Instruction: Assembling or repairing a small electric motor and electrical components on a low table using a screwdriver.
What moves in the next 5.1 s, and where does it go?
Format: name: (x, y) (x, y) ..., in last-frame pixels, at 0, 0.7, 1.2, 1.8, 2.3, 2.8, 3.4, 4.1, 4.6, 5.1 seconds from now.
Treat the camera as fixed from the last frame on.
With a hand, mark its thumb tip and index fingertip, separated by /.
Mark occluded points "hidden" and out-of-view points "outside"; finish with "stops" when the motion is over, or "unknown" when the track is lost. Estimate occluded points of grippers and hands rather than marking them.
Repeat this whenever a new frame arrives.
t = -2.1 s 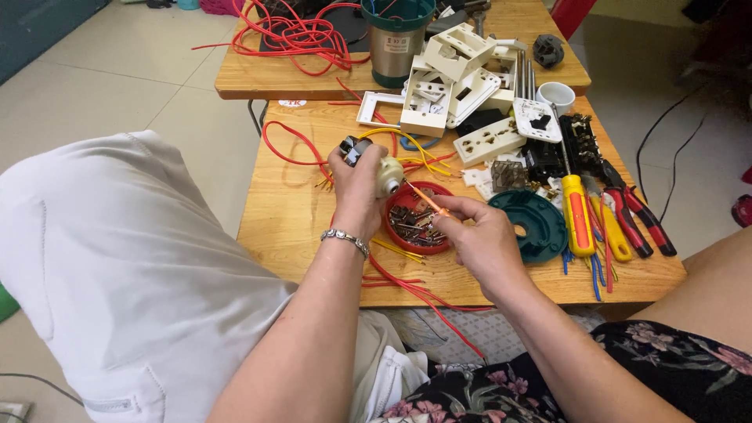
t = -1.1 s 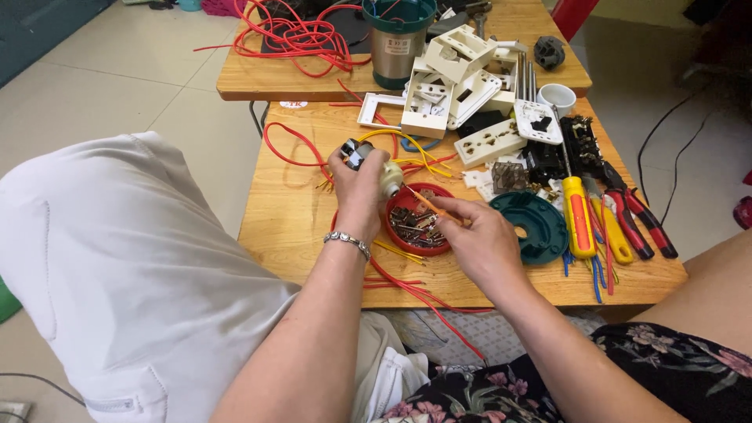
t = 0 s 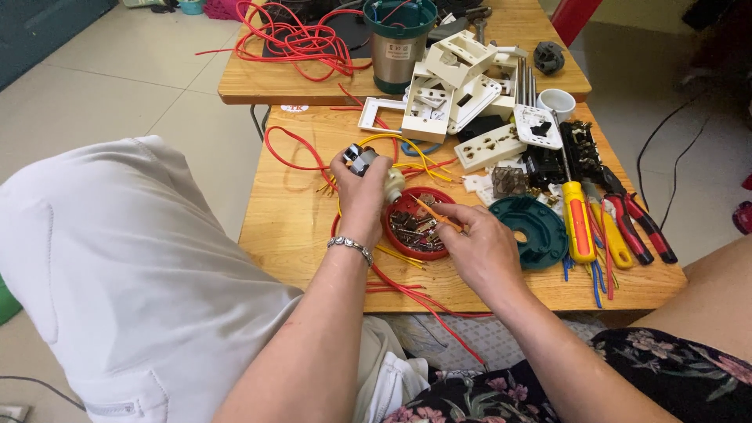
small orange screwdriver: (437, 215) (437, 214) (435, 199) (430, 202) (433, 201) (431, 202) (434, 209) (436, 200) (436, 210) (434, 209)
cream plastic gearbox cap: (394, 183) (391, 180) (388, 161) (385, 167) (384, 178) (387, 179) (392, 180) stops
left hand: (388, 158)/(352, 153) (385, 152)/(349, 153) (366, 130)/(364, 145) (361, 130)/(365, 145) (366, 131)/(372, 145) (380, 142)/(365, 152) (394, 148)/(370, 151) (403, 157)/(367, 150) (397, 156)/(359, 150) (397, 157)/(360, 150)
right hand: (440, 230)/(434, 211) (440, 225)/(443, 212) (445, 212)/(438, 204) (440, 214)/(433, 206) (442, 213)/(435, 206) (439, 214)/(434, 205) (440, 206)/(432, 215) (441, 215)/(438, 192) (434, 228)/(432, 197) (434, 225)/(437, 209)

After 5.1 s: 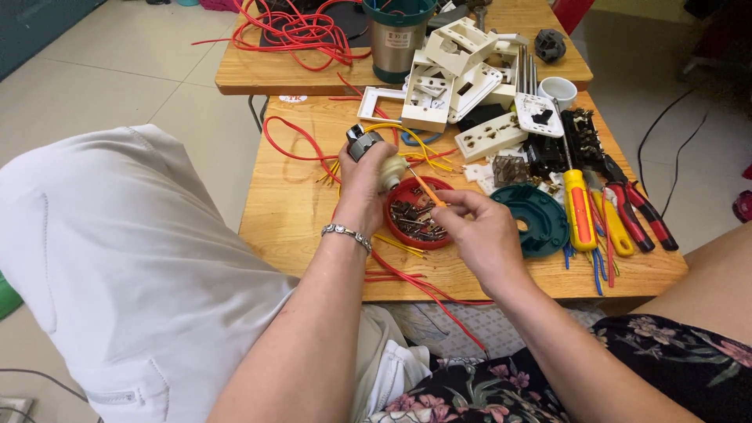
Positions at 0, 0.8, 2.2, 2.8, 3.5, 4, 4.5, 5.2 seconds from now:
small orange screwdriver: (435, 199) (442, 215) (438, 196) (434, 200) stops

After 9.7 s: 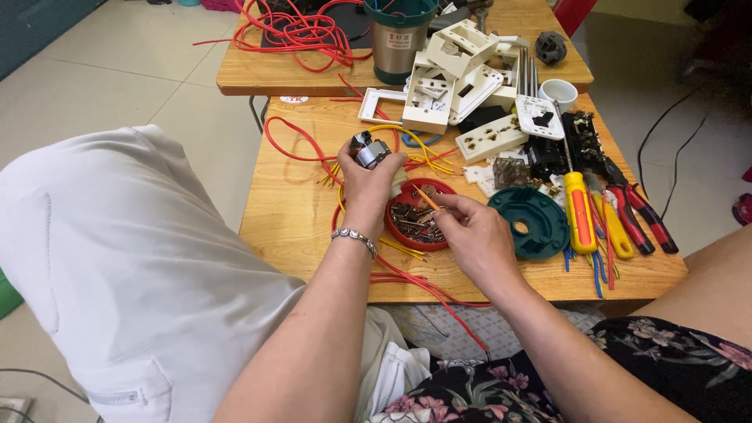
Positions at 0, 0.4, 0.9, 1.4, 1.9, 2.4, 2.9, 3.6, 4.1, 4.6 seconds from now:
small electric motor with red and yellow leads: (371, 153) (368, 152) (368, 151) (356, 147) (402, 144) (418, 154) (366, 158) (331, 161) (350, 162) (340, 167)
small orange screwdriver: (432, 204) (437, 208) (436, 207) (434, 192) (468, 211) (461, 218) (463, 221) (476, 208) (474, 210) (480, 209)
cream plastic gearbox cap: (398, 180) (396, 178) (396, 176) (385, 167) (429, 177) (440, 203) (434, 207) (445, 204) (443, 213) (449, 214)
cream plastic gear carrier disc: hidden hidden hidden hidden hidden hidden (436, 200) (447, 198) (444, 209) (449, 209)
left hand: (405, 155)/(354, 143) (398, 152)/(352, 144) (395, 150)/(349, 143) (377, 132)/(355, 145) (430, 139)/(382, 120) (456, 151)/(400, 119) (369, 131)/(364, 142) (339, 175)/(314, 139) (353, 192)/(347, 130) (388, 160)/(401, 145)
right hand: (440, 220)/(435, 204) (444, 221)/(443, 211) (443, 218)/(441, 207) (445, 207)/(439, 195) (459, 170)/(434, 184) (454, 173)/(441, 191) (441, 191)/(438, 194) (444, 196)/(449, 193) (438, 204)/(447, 199) (446, 205)/(456, 198)

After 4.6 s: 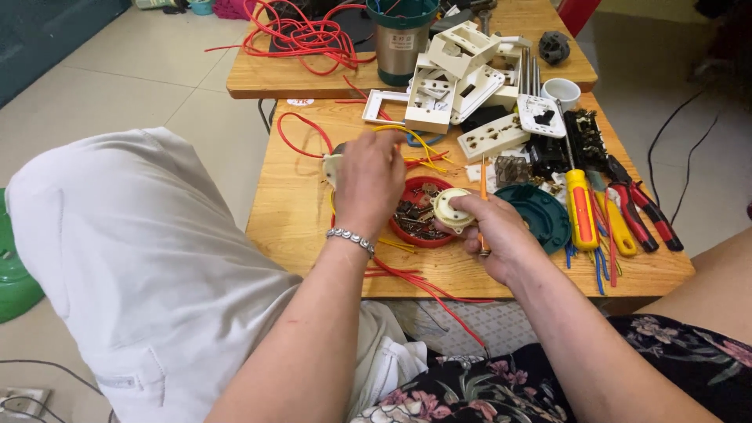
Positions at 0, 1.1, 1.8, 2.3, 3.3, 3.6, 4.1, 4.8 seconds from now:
small orange screwdriver: (484, 206) (494, 197) (494, 196) (487, 193) (481, 202) (483, 196) (481, 188) (482, 188)
cream plastic gearbox cap: (454, 210) (465, 205) (464, 205) (459, 199) (454, 195) (456, 192) (454, 188) (450, 190)
cream plastic gear carrier disc: (454, 206) (465, 200) (464, 201) (459, 194) (451, 189) (453, 185) (451, 181) (447, 183)
left hand: (392, 157)/(406, 142) (414, 200)/(421, 189) (421, 200)/(428, 197) (442, 178)/(440, 171) (452, 204)/(441, 178) (455, 203)/(440, 181) (450, 202)/(439, 175) (448, 200)/(441, 167)
right hand: (449, 201)/(460, 195) (466, 199)/(480, 190) (466, 199)/(479, 189) (458, 193)/(466, 186) (461, 179)/(461, 169) (459, 178)/(466, 168) (453, 182)/(467, 170) (457, 192)/(471, 175)

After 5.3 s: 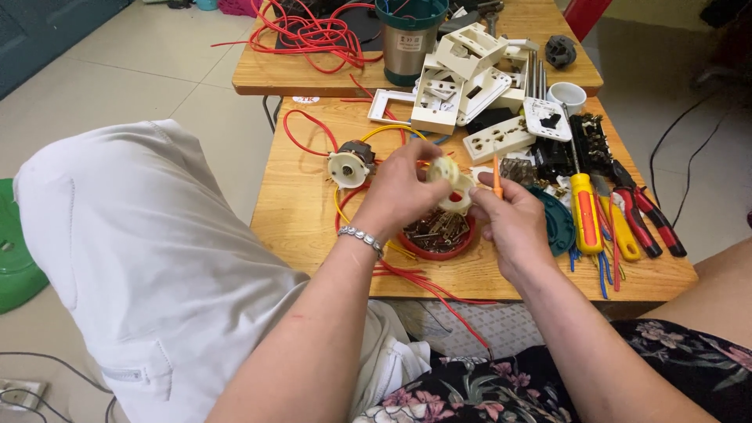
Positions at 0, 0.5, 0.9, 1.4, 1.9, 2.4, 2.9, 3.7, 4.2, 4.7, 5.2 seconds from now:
small orange screwdriver: (497, 188) (513, 190) (511, 185) (488, 185) (483, 184) (481, 187) (443, 191) (440, 192) (443, 197) (450, 205) (449, 200)
cream plastic gearbox cap: (457, 194) (469, 187) (467, 179) (421, 174) (422, 171) (431, 172) stops
cream plastic gear carrier disc: (442, 173) (414, 161) hidden hidden hidden hidden (405, 167) (412, 174) (415, 172) hidden hidden
left hand: (444, 186)/(440, 155) (420, 151)/(409, 147) (424, 166)/(416, 164) (407, 174)/(401, 179) (412, 173)/(404, 173) (416, 161)/(405, 168) (392, 146)/(407, 149) (409, 150)/(420, 151) (416, 153)/(426, 154) (424, 153)/(431, 158) (429, 159)/(435, 162)
right hand: (471, 193)/(481, 179) (485, 194)/(503, 176) (487, 188)/(498, 169) (469, 189)/(472, 175) (468, 194)/(467, 181) (466, 198)/(465, 183) (442, 207)/(441, 186) (448, 198)/(440, 191) (454, 195)/(445, 199) stops

